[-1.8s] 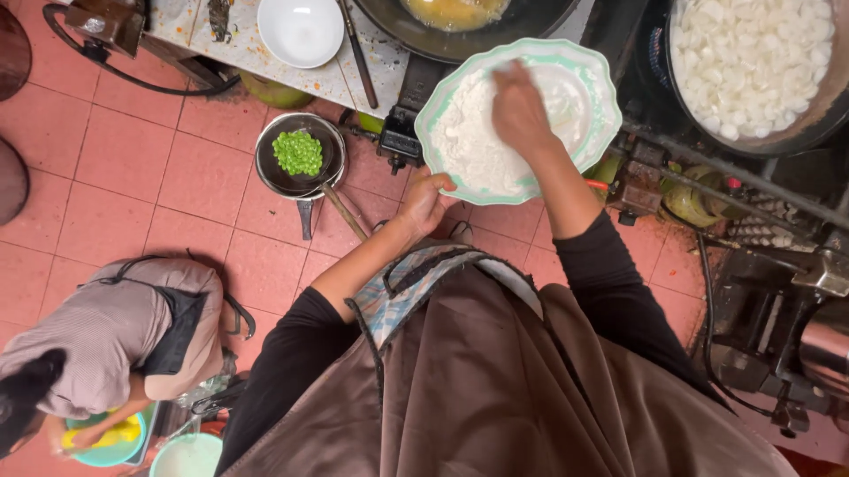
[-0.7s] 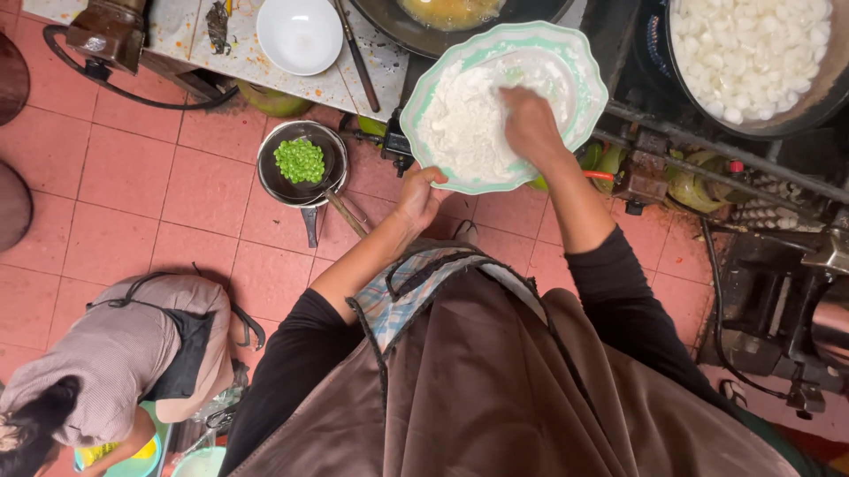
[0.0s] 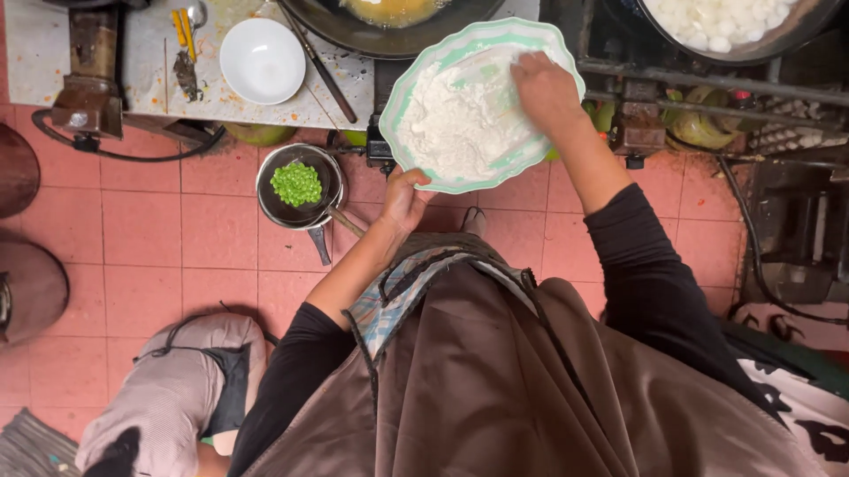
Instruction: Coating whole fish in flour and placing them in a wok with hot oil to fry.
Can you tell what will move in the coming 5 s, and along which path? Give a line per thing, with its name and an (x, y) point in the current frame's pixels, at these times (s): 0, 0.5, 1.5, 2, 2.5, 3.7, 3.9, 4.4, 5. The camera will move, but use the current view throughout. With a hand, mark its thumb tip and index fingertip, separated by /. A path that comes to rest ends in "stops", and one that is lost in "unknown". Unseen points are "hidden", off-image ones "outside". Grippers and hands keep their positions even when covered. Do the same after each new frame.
green-rimmed oval plate of flour: (480, 106) (475, 103) (474, 122) (477, 118) (450, 94) (339, 146) (337, 162) (259, 194) (248, 185)
small flour-coated fish: hidden (489, 125) (489, 97) hidden hidden hidden (356, 143) (401, 188) (402, 192)
left hand: (426, 177)/(427, 150) (417, 177)/(417, 150) (417, 187)/(420, 165) (418, 186)/(422, 159) (404, 175)/(405, 146) (339, 233)/(329, 209) (342, 247)/(331, 223) (275, 283)/(267, 260) (246, 274)/(240, 250)
right hand: (527, 86)/(518, 74) (491, 128)/(489, 119) (487, 102)/(496, 103) (492, 124)/(474, 91) (490, 126)/(470, 97) (374, 130)/(353, 122) (369, 144)/(350, 125) (390, 189)/(397, 189) (399, 184)/(401, 185)

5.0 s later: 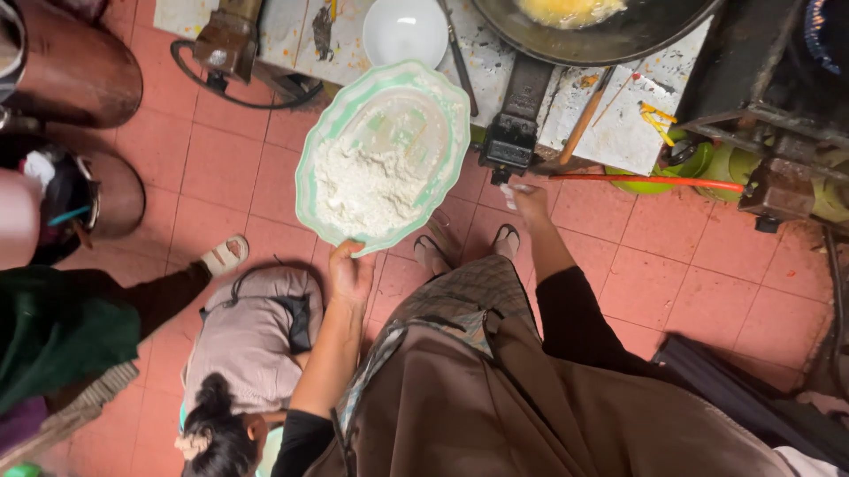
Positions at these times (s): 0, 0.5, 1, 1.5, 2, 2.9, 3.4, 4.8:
green-rimmed oval plate of flour: (382, 156) (441, 150) (491, 115) (507, 62) (488, 61) (448, 69) (463, 87) (482, 78)
metal spatula with wooden handle: (592, 106) (607, 90) (643, 88) (727, 98) (753, 59) outside stops
small flour-coated fish: (508, 195) hidden hidden hidden hidden (663, 7) hidden hidden
left hand: (360, 246)/(356, 219) (401, 233)/(402, 206) (449, 202)/(449, 176) (468, 159)/(457, 128) (461, 161)/(446, 131) (439, 175)/(421, 149) (445, 189)/(432, 160) (452, 178)/(443, 148)
right hand: (508, 186)/(509, 187) (579, 131)/(592, 133) (610, 131)/(611, 139) (666, 198)/(670, 202) (683, 174)/(689, 175) (659, 10)/outside (474, 88)/(452, 75) (509, 116)/(496, 83)

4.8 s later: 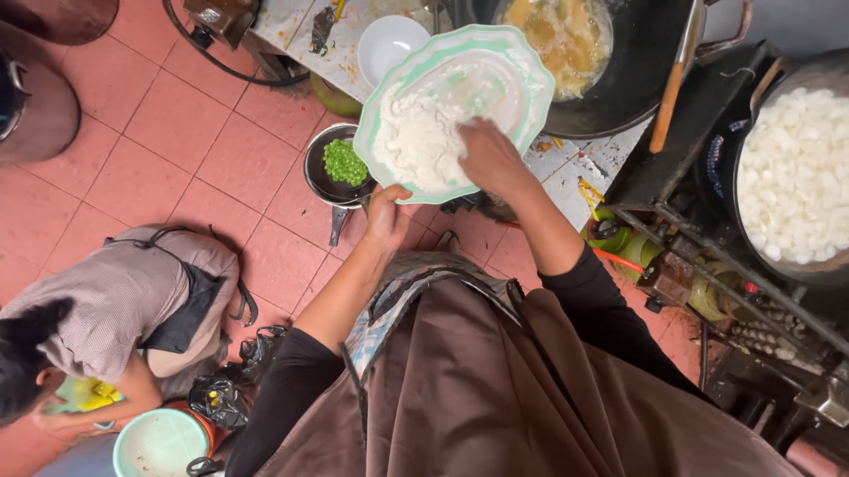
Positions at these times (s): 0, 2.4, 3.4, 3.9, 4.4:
green-rimmed oval plate of flour: (454, 114) (418, 123) (653, 204) (685, 339) (642, 405)
small flour-coated fish: hidden hidden hidden (708, 342) (671, 440)
left hand: (406, 193)/(405, 164) (381, 158)/(381, 133) (557, 230)/(571, 208) (602, 307)/(619, 298) (582, 361)/(595, 361)
right hand: (468, 153)/(464, 121) (472, 107)/(469, 102) (674, 236)/(675, 214) (702, 355)/(715, 349) (666, 447)/(672, 453)

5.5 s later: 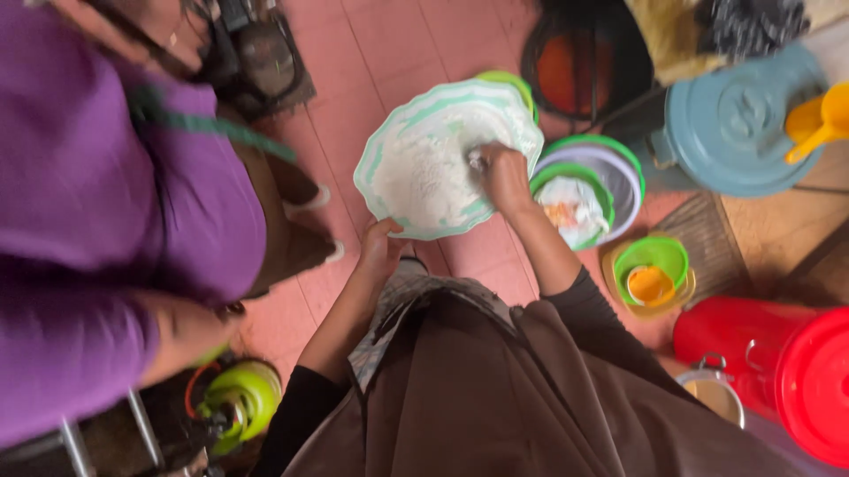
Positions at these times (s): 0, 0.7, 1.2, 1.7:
green-rimmed oval plate of flour: (448, 159) outside outside outside
left hand: (398, 225)/(404, 201) (357, 27)/(363, 17) outside outside
right hand: (482, 162)/(481, 157) outside outside outside

